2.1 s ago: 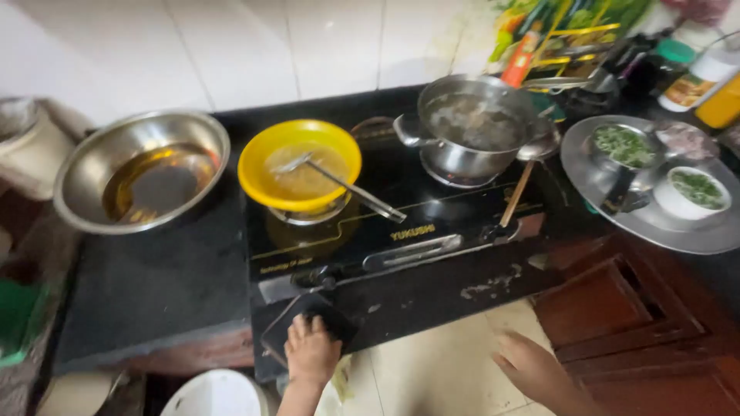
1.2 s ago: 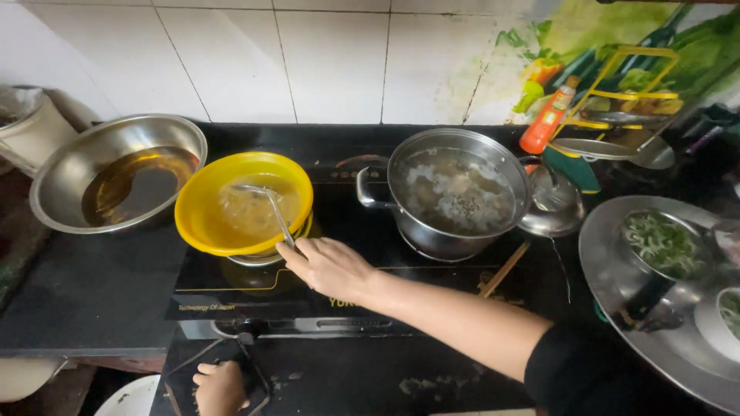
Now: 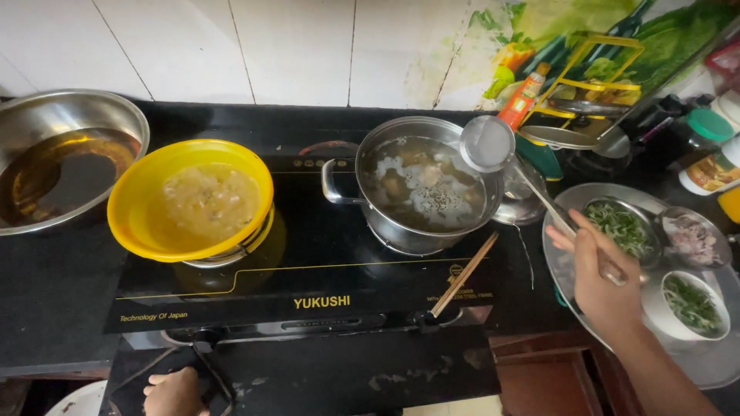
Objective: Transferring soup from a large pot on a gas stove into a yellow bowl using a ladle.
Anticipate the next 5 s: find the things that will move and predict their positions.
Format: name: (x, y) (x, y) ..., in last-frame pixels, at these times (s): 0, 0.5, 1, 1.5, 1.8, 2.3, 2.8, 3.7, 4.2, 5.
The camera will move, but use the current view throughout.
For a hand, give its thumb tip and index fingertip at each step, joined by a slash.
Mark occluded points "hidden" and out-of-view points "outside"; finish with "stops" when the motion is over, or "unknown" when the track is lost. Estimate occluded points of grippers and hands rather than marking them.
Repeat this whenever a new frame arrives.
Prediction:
long-handled metal skimmer ladle: (534, 191) (535, 198) (545, 206) (513, 220) (494, 221) (510, 195) (493, 184) (465, 208) (391, 180) (236, 227)
left hand: (205, 412)/(188, 380) (202, 413)/(188, 385) (203, 415)/(188, 384) outside/(190, 383) (208, 405)/(188, 385) (206, 413)/(190, 385) (200, 412)/(187, 388) (205, 413)/(190, 383) (204, 414)/(194, 387) (182, 397)/(191, 379)
right hand: (581, 234)/(569, 212) (582, 224)/(559, 232) (602, 208)/(578, 212) (583, 219)/(557, 218) (560, 223)/(534, 219) (575, 204)/(551, 195) (537, 191)/(519, 188) (532, 217)/(509, 207) (453, 197)/(435, 190) (246, 226)/(242, 223)

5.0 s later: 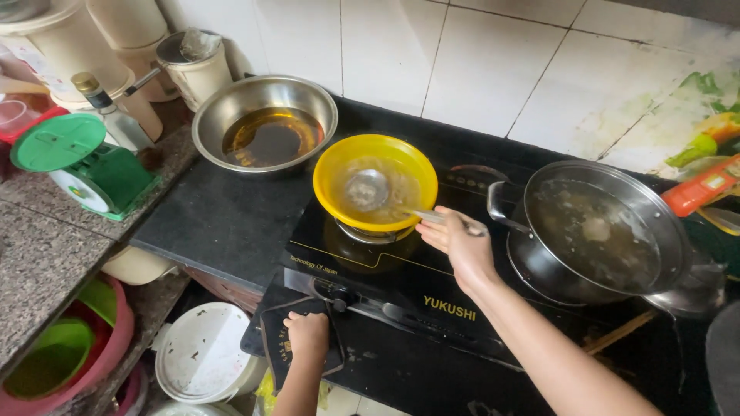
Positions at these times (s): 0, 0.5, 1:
long-handled metal skimmer ladle: (410, 211) (413, 210) (593, 239)
left hand: (312, 336)/(319, 325) (310, 337)/(318, 329) (317, 359)/(315, 331)
right hand: (445, 211)/(434, 208) (434, 252)/(427, 222) (683, 296)/(671, 289)

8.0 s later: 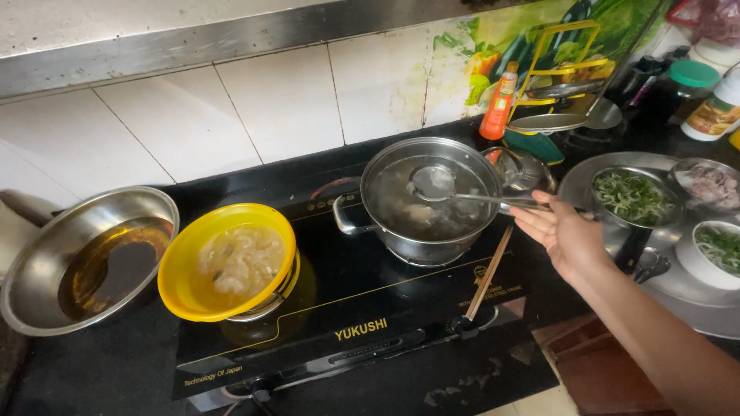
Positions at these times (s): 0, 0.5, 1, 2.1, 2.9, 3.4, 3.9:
long-handled metal skimmer ladle: (491, 200) (492, 176) (440, 200) (259, 279) (257, 262) (463, 168) (471, 175)
right hand: (554, 201)/(532, 196) (563, 176)/(538, 173) (510, 203)/(490, 199) (288, 268)/(278, 262) (318, 312)/(296, 293) (496, 224)/(482, 210) (507, 207)/(490, 192)

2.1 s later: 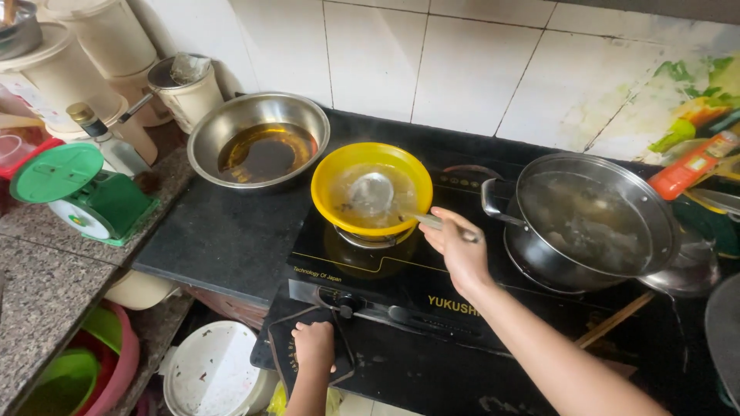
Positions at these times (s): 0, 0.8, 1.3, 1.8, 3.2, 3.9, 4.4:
long-handled metal skimmer ladle: (412, 215) (443, 197) (686, 204) (669, 218) (680, 237) (720, 223) (739, 225)
charred onion piece: hidden hidden hidden hidden (604, 199) (625, 174) (636, 175)
right hand: (444, 218)/(432, 209) (477, 266)/(463, 241) (695, 277)/(688, 256) (697, 269)/(683, 244) outside outside outside

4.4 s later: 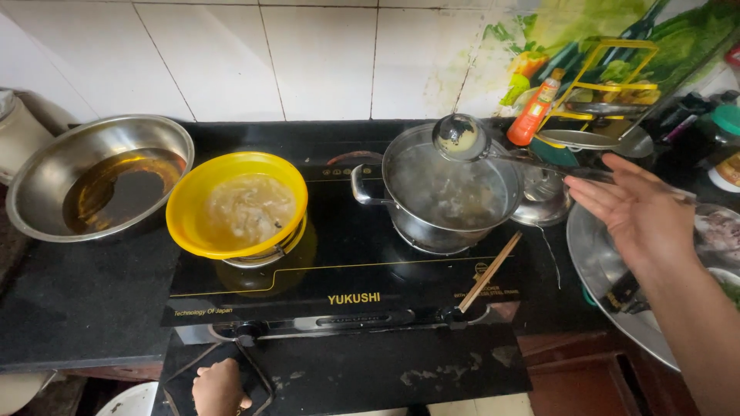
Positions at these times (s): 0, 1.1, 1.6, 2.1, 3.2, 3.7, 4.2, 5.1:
long-handled metal skimmer ladle: (543, 165) (376, 190) (262, 225) (118, 389) outside outside outside (515, 352)
charred onion piece: (460, 139) (292, 169) (210, 212) (62, 386) outside outside outside hidden
left hand: (242, 405)/(231, 385) (245, 406)/(235, 377) outside outside unknown
right hand: (614, 174)/(606, 162) (433, 191)/(425, 173) (322, 220)/(312, 211) (222, 364)/(189, 356) outside outside outside outside

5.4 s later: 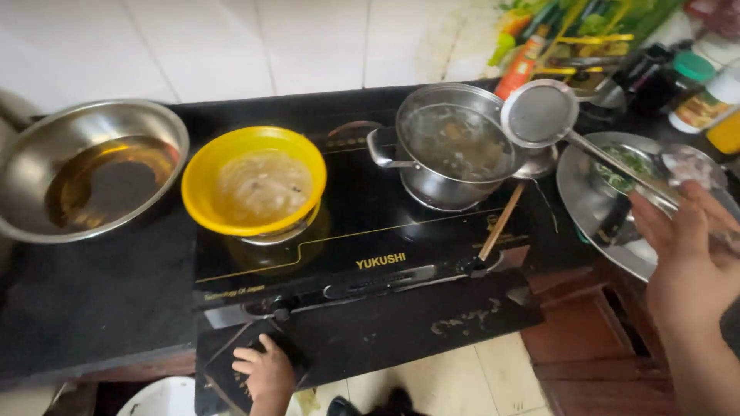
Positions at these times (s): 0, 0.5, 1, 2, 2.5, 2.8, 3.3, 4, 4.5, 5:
long-handled metal skimmer ladle: (607, 162) (610, 97) (596, 46) (532, 80) (533, 87) (554, 60) (563, 90) (542, 122) (560, 99) (547, 94)
left hand: (271, 354)/(261, 336) (258, 322)/(226, 336) (264, 345)/(246, 323) (274, 350)/(249, 324) (269, 349)/(249, 324) (270, 349)/(249, 323) (265, 348)/(249, 326) (273, 345)/(255, 324) stops
right hand: (690, 204)/(688, 197) (676, 90)/(662, 96) (647, 3)/(626, 25) (565, 21)/(556, 38) (571, 31)/(560, 45) (609, 14)/(603, 32) (617, 73)/(612, 75) (594, 100)/(590, 101) (623, 82)/(617, 80) (600, 64)/(596, 71)

